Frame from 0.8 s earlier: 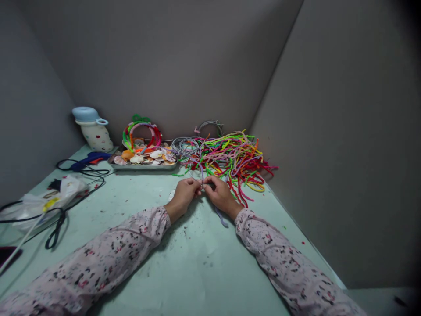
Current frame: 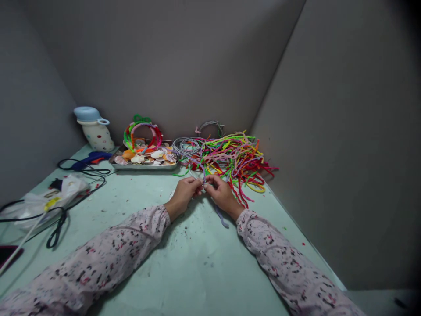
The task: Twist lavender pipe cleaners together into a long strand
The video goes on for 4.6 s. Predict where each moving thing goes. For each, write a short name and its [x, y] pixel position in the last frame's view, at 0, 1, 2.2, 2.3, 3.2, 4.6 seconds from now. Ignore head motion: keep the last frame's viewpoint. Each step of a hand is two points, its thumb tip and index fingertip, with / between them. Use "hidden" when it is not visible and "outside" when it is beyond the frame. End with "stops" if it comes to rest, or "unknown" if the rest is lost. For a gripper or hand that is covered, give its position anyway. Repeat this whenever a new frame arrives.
long lavender pipe cleaner strand: [203, 176] [204, 175] [202, 174] [202, 175] [201, 175] [177, 179]
left hand: [204, 181]/[202, 187] [205, 180]/[203, 185] [200, 179]/[202, 175] [201, 181]/[204, 178] [202, 182]/[205, 184] [203, 183]/[206, 183]

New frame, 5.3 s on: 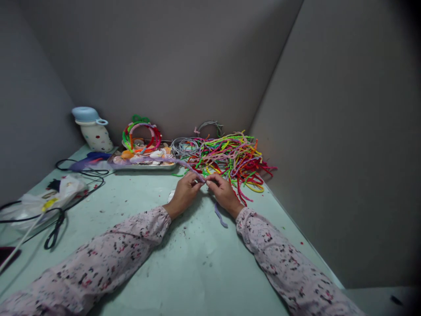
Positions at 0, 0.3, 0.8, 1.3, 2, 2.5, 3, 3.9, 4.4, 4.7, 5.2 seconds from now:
long lavender pipe cleaner strand: [172, 161] [180, 212] [176, 216] [175, 217] [170, 208] [186, 223] [185, 223] [187, 229] [185, 230] [186, 232] [189, 234]

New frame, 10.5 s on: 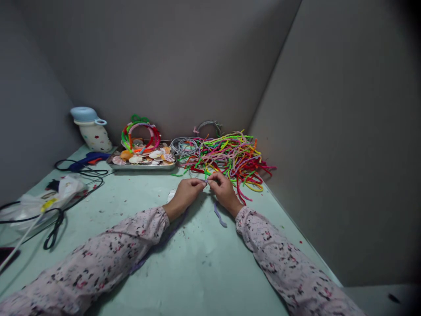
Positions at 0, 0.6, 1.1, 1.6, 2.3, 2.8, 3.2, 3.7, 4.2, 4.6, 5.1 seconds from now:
long lavender pipe cleaner strand: [176, 226] [177, 228] [176, 228] [176, 226] [202, 182] stops

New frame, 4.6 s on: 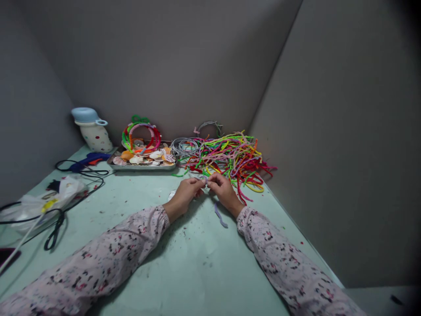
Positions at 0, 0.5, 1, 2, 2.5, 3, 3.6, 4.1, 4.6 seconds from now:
long lavender pipe cleaner strand: [203, 180] [203, 180] [203, 179] [201, 177] [201, 175] [204, 165] [198, 176] [196, 172] [186, 165]
left hand: [208, 180]/[205, 187] [207, 181]/[206, 185] [207, 180]/[207, 182] [206, 179]/[205, 181] [204, 180]/[205, 177] [202, 177]/[201, 176] [205, 183]/[206, 177] [193, 169]/[196, 170] [194, 170]/[197, 172]
right hand: [209, 182]/[208, 183] [208, 183]/[209, 184] [208, 183]/[209, 183] [208, 183]/[206, 184] [212, 181]/[209, 181] [221, 176]/[219, 175] [215, 187]/[212, 187] [217, 195]/[213, 194] [218, 190]/[215, 191]

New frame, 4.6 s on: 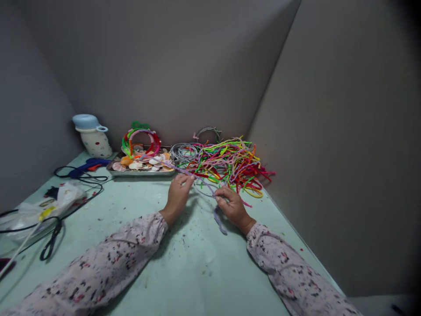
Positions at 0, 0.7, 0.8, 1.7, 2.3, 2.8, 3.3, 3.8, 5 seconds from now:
long lavender pipe cleaner strand: [185, 173] [195, 182] [195, 182] [201, 180] [195, 176] [197, 175] [188, 175] [181, 176] [178, 188]
left hand: [194, 177]/[197, 180] [211, 199]/[214, 200] [211, 199]/[214, 199] [210, 198]/[213, 197] [212, 198]/[214, 197] [211, 198]/[214, 197] [212, 198]/[213, 196] [212, 198]/[214, 197] [210, 198]/[216, 199]

